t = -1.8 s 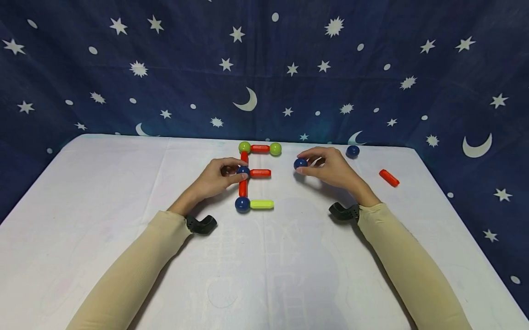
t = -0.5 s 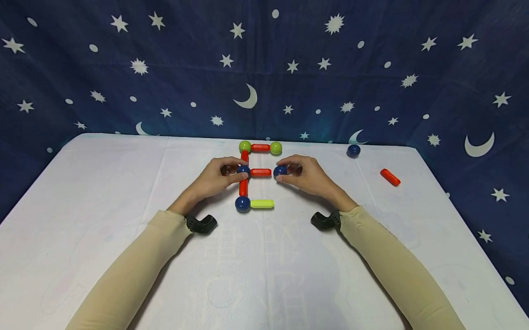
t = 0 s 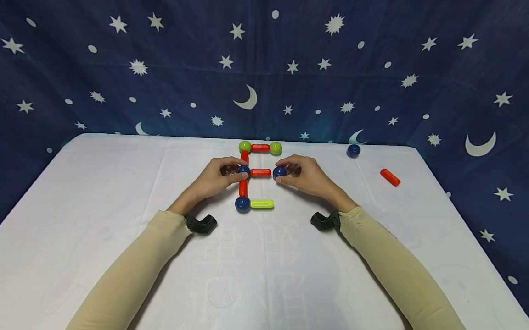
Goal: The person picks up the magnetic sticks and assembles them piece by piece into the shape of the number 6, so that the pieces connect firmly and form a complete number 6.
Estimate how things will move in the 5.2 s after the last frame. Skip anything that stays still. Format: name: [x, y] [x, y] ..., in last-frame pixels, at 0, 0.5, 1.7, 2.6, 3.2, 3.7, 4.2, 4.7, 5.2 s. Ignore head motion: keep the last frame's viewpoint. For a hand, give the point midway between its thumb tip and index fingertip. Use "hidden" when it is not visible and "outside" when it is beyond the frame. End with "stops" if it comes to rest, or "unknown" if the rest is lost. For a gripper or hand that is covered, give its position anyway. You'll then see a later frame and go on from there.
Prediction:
right hand: [278, 173] [277, 174] [278, 172] [289, 169] [327, 164] [352, 160] [375, 156] [383, 164] [381, 172]

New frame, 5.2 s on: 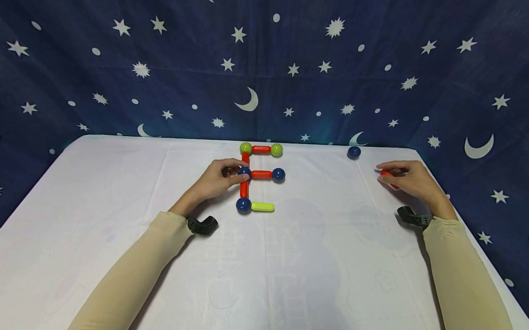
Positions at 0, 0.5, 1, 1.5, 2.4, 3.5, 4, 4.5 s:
red magnetic stick: [390, 180] [390, 179] [390, 176] [385, 171] [359, 164] [321, 167] [310, 173] [298, 181]
right hand: [381, 173] [386, 177] [387, 173] [383, 165] [357, 159] [318, 163] [308, 168] [296, 176]

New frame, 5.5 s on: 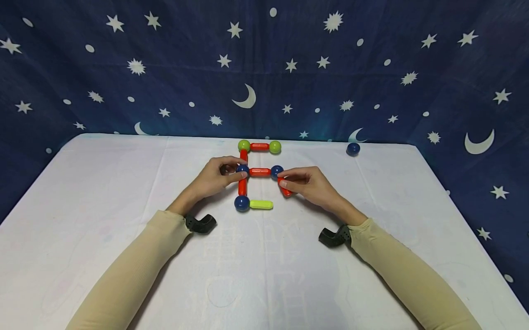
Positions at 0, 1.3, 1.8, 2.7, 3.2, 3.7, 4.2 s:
right hand: [281, 181] [281, 182] [280, 182] [286, 178] [301, 166] [324, 152] [350, 141]

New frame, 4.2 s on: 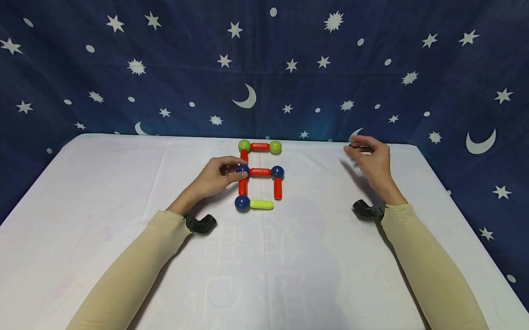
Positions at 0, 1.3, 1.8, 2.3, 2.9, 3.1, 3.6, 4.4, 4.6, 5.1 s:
blue magnetic ball: [354, 147] [352, 152] [346, 148] [333, 148] [312, 157] [305, 163] [289, 182] [281, 203] stops
right hand: [350, 141] [354, 148] [348, 144] [335, 145] [312, 155] [305, 162] [289, 182] [281, 204] [280, 205] unknown

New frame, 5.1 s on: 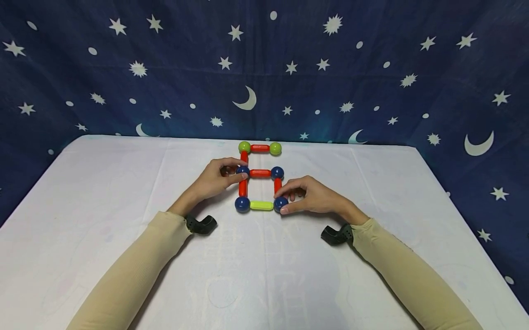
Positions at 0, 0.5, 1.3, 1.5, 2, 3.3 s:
left hand: [248, 171] [247, 170] [247, 207] stops

